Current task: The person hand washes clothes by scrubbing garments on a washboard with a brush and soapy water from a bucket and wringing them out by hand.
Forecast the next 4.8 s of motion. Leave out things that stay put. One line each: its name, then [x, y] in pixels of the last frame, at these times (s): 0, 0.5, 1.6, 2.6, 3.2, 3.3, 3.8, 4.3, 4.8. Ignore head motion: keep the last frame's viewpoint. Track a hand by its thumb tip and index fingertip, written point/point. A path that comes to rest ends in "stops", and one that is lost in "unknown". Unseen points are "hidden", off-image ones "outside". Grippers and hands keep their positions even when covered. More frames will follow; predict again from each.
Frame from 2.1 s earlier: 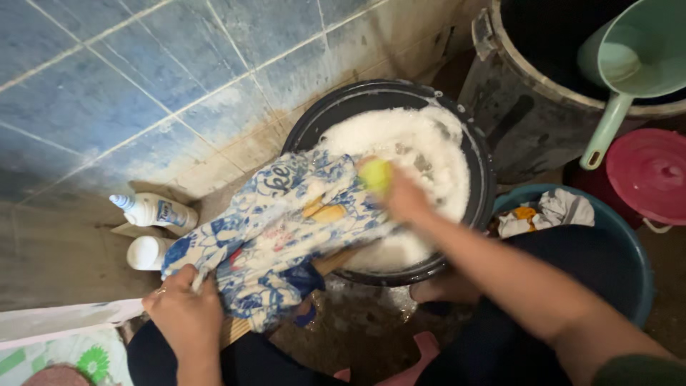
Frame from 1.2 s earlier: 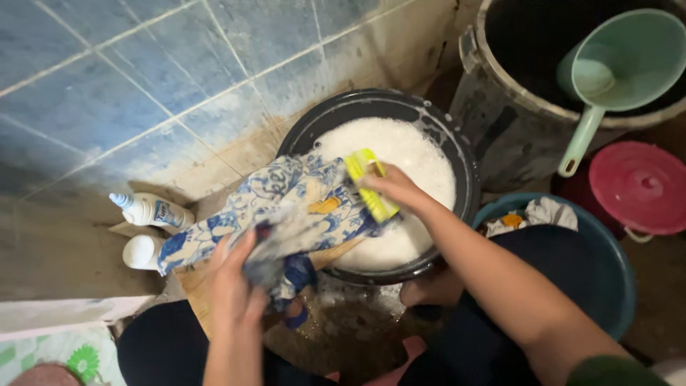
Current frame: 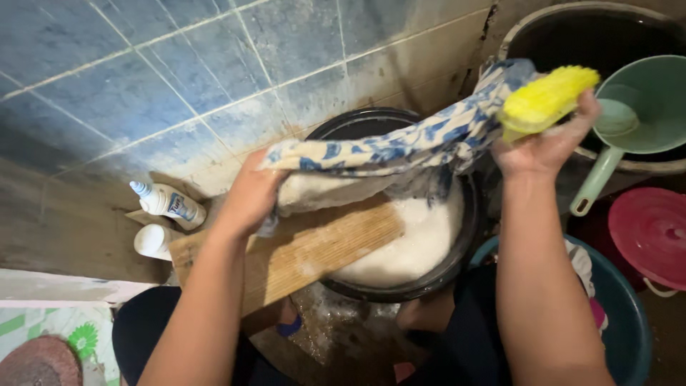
blue and white floral garment: [391, 155] [369, 89] [350, 238] [400, 145] [389, 117] [399, 113] [375, 133] [345, 209] [335, 207]
yellow scrub brush: [548, 100] [540, 103] [413, 195] [467, 207] [429, 195] [394, 197] [473, 190] [381, 268] [417, 248]
left hand: [289, 161]/[299, 156] outside [287, 242]/[257, 227] [376, 91]/[400, 80] [330, 55]/[367, 46] [356, 80]/[382, 70] [316, 94]/[328, 82] [271, 224]/[259, 191] [293, 257]/[310, 232]
right hand: [585, 94]/[555, 77] [584, 96]/[541, 88] [401, 197]/[409, 201] [456, 197]/[451, 158] [427, 196]/[436, 152] [397, 201]/[403, 163] [466, 193]/[456, 160] [379, 282]/[354, 254] [426, 257]/[411, 234]

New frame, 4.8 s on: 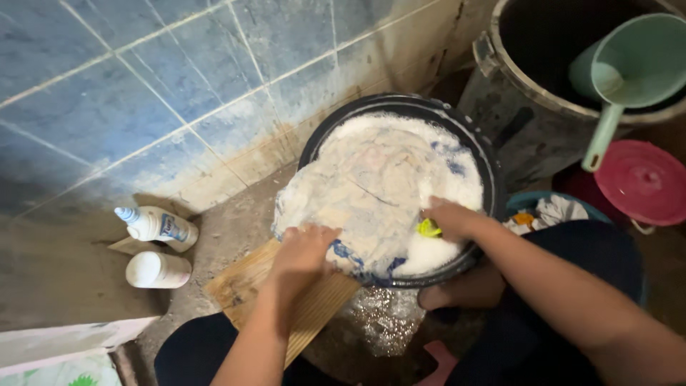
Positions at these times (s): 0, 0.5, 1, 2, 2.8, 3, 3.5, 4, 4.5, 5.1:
blue and white floral garment: [359, 198] [353, 198] [352, 211] [348, 215] [356, 209] [355, 209] [359, 213] [339, 226] [348, 214] [373, 200]
yellow scrub brush: [430, 227] [358, 230] [408, 180] [355, 198] [420, 230] [433, 236] [314, 233] [364, 213] [421, 194] [423, 229]
left hand: [325, 257]/[338, 228] [338, 307]/[341, 289] [335, 324]/[328, 311] [303, 281]/[302, 276] [294, 217]/[261, 203] [302, 204]/[290, 198] [268, 266]/[252, 255] [270, 260]/[252, 246] [278, 250]/[259, 237] [323, 213]/[333, 209]
right hand: [441, 234]/[422, 215] [344, 256]/[347, 213] [398, 196]/[409, 166] [344, 220]/[363, 189] [438, 251]/[435, 235] [433, 244]/[432, 232] [340, 244]/[351, 215] [350, 236]/[376, 207] [423, 206]/[437, 181] [423, 242]/[403, 213]

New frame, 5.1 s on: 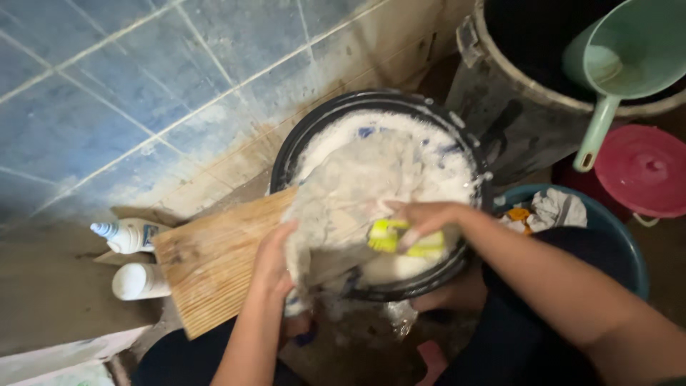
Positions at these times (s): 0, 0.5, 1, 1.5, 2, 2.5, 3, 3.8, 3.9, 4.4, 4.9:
blue and white floral garment: [348, 209] [348, 206] [315, 241] [300, 241] [310, 227] [318, 229] [325, 228] [340, 224] [333, 226] [292, 263] [314, 240]
yellow scrub brush: [403, 238] [453, 237] [417, 210] [415, 167] [280, 222] [275, 228] [256, 235] [426, 159] [423, 154] [302, 218] [210, 273]
left hand: [295, 224]/[306, 220] [275, 135]/[291, 131] [186, 245]/[178, 237] [180, 249]/[158, 238] [185, 247]/[190, 215] [185, 250]/[189, 217] [191, 250]/[195, 217] [244, 234]/[237, 221] [244, 246]/[247, 236] [199, 262]/[183, 253] [187, 270]/[175, 264]
right hand: [401, 252]/[383, 221] [452, 237]/[415, 227] [418, 218]/[409, 210] [420, 168]/[433, 142] [281, 246]/[300, 204] [279, 251]/[294, 216] [265, 255]/[278, 217] [426, 177]/[435, 152] [425, 173]/[432, 147] [296, 236]/[308, 190] [208, 304]/[218, 248]

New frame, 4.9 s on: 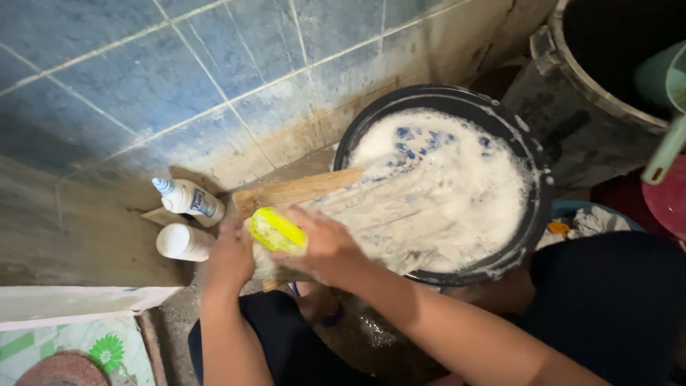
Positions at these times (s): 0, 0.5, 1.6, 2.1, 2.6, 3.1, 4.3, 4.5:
blue and white floral garment: [370, 214] [342, 233] [361, 217] [359, 212] [355, 216] [359, 214] [360, 213] [359, 220]
yellow scrub brush: [278, 232] [348, 189] [255, 232] [268, 220] [264, 239] [274, 225] [454, 215] [457, 233]
left hand: [247, 229]/[233, 222] [247, 217]/[245, 214] [238, 222]/[247, 231] [225, 227]/[237, 237] [222, 229]/[234, 242] [220, 227]/[231, 245] [308, 201]/[299, 184] [351, 188]/[338, 170]
right hand: [275, 261]/[285, 209] [336, 216]/[358, 176] [289, 243]/[292, 206] [295, 228]/[307, 190] [301, 247]/[309, 207] [297, 243]/[304, 206] [450, 231]/[445, 198] [455, 245]/[446, 221]

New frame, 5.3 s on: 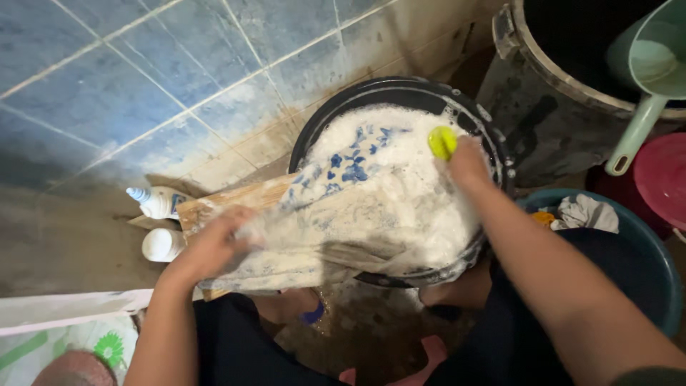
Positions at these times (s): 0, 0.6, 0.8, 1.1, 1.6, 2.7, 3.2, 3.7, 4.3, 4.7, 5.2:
blue and white floral garment: [332, 231] [299, 235] [312, 224] [305, 231] [299, 229] [300, 229] [310, 226] [309, 221] [306, 240] [319, 239] [315, 244]
yellow scrub brush: [444, 144] [357, 182] [255, 230] [402, 191] [377, 185] [393, 187] [429, 206] [402, 233] [410, 336] [397, 209] [336, 168]
left hand: [255, 239]/[253, 224] [229, 224]/[220, 218] [208, 216]/[201, 215] [206, 223]/[199, 223] [202, 218]/[195, 221] [206, 219]/[197, 219] [209, 211]/[201, 209] [216, 174]/[220, 172] [194, 202]/[189, 205] [211, 213]/[197, 213] [232, 216]/[224, 215]
right hand: [439, 158]/[456, 144] [351, 198]/[373, 163] [276, 251]/[287, 203] [375, 212]/[397, 189] [362, 207]/[394, 181] [368, 208]/[401, 184] [411, 210]/[430, 178] [392, 248]/[407, 220] [409, 344]/[394, 310] [388, 220]/[400, 186] [320, 192]/[338, 155]

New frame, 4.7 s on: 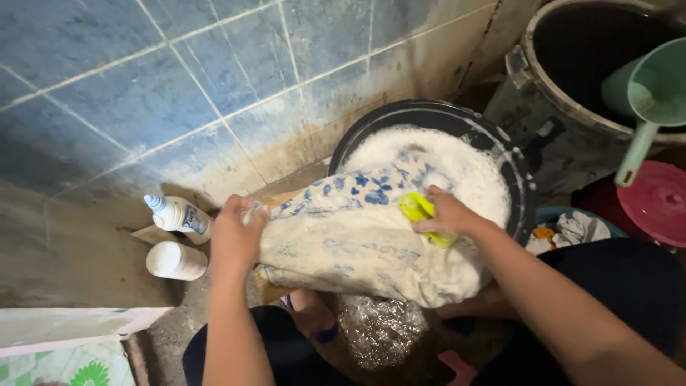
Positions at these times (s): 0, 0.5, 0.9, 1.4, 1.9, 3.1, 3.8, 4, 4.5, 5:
blue and white floral garment: [359, 241] [362, 244] [349, 231] [355, 227] [363, 219] [371, 217] [373, 227] [361, 222] [367, 232] [380, 228]
yellow scrub brush: [423, 217] [381, 172] [359, 190] [333, 211] [289, 228] [323, 236] [463, 199] [492, 236] [483, 172] [473, 169]
left hand: [266, 209]/[249, 209] [283, 213]/[272, 212] [244, 210]/[236, 214] [246, 216]/[234, 218] [251, 219]/[235, 218] [267, 200]/[252, 200] [291, 168]/[297, 159] [252, 168]/[274, 149] [270, 202]/[249, 198] [312, 228]/[291, 220]
right hand: [417, 226]/[424, 196] [368, 194]/[380, 161] [360, 211]/[370, 180] [347, 228]/[357, 195] [304, 244]/[313, 208] [324, 260]/[331, 221] [461, 199]/[455, 200] [498, 232]/[471, 221] [472, 163]/[472, 172] [463, 162]/[455, 171]

